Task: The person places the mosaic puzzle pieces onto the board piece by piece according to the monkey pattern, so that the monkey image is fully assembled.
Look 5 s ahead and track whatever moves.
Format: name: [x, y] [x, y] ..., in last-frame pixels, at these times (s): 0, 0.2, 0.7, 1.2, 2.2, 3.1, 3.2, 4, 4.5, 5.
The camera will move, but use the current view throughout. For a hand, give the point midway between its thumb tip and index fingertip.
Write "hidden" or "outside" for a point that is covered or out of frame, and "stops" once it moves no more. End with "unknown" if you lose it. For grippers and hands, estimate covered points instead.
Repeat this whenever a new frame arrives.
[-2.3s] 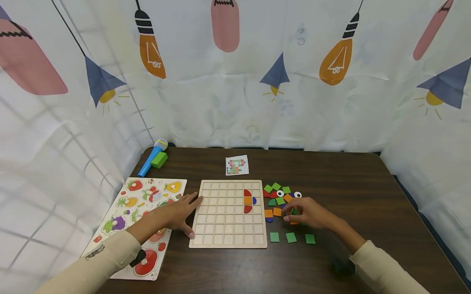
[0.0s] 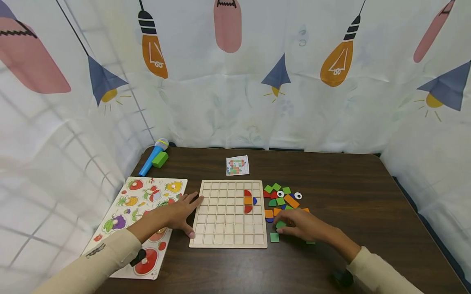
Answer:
dark green square tile: [280, 225] [276, 221] [260, 209] [244, 207] [239, 209] stops
right hand: [269, 232] [265, 228] [251, 214] [236, 210] [239, 210] [249, 209] [253, 209] [290, 198] stops

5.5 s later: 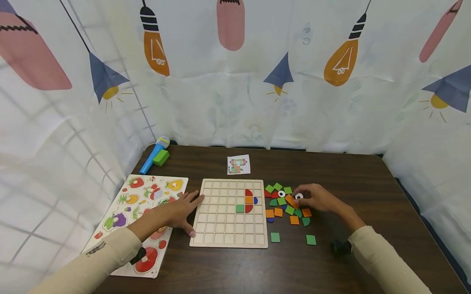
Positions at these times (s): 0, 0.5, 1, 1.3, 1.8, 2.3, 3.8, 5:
white round eye piece: [299, 197] [282, 199] [263, 203] [255, 200] [242, 198] stops
right hand: [288, 201] [271, 206] [254, 205] [246, 203] [233, 200] [231, 201] [236, 197] [281, 191]

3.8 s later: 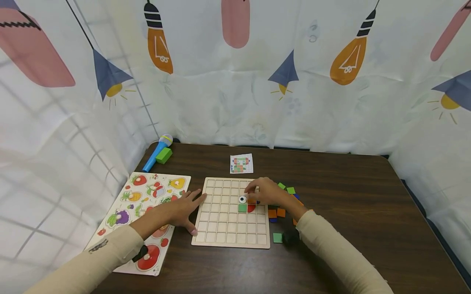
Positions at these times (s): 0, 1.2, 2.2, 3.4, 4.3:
light green square tile: [291, 190] [290, 190] [292, 189] [271, 187] [256, 189]
right hand: [239, 197] [284, 191] [285, 191] [261, 190] [247, 192]

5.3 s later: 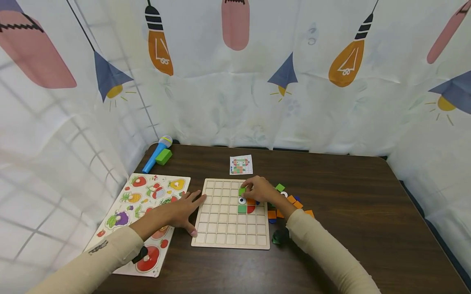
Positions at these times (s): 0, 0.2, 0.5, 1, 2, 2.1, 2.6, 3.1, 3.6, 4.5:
light green square tile: [280, 188] [280, 188] [280, 188] [280, 188] [280, 188] [280, 188] [279, 187] [279, 186] [270, 185] [246, 189]
right hand: [233, 193] [233, 194] [234, 194] [234, 192] [273, 186] [273, 187] [273, 188] [271, 188] [261, 187] [239, 190]

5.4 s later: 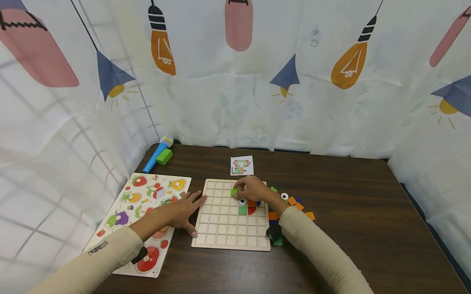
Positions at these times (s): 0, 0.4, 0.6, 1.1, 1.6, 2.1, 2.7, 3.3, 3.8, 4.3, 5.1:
light green square tile: [274, 189] [274, 189] [274, 189] [274, 189] [273, 191] [271, 190] [271, 190] [272, 188] [269, 184] [261, 184] [242, 188]
right hand: [226, 194] [226, 195] [229, 191] [256, 186] [267, 192] [267, 191] [264, 190] [262, 190] [258, 186] [250, 187] [233, 190]

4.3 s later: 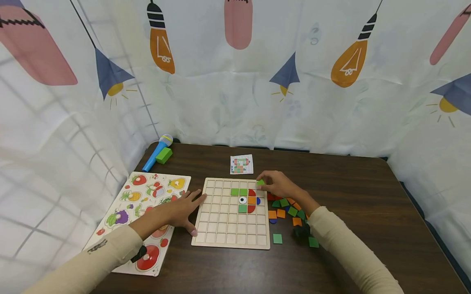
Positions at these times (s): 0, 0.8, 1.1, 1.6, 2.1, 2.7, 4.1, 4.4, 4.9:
light green square tile: [261, 183] [242, 187] [234, 188] [226, 191] stops
right hand: [250, 186] [233, 189] [225, 191] [217, 193] [218, 193] [241, 185] [271, 198] stops

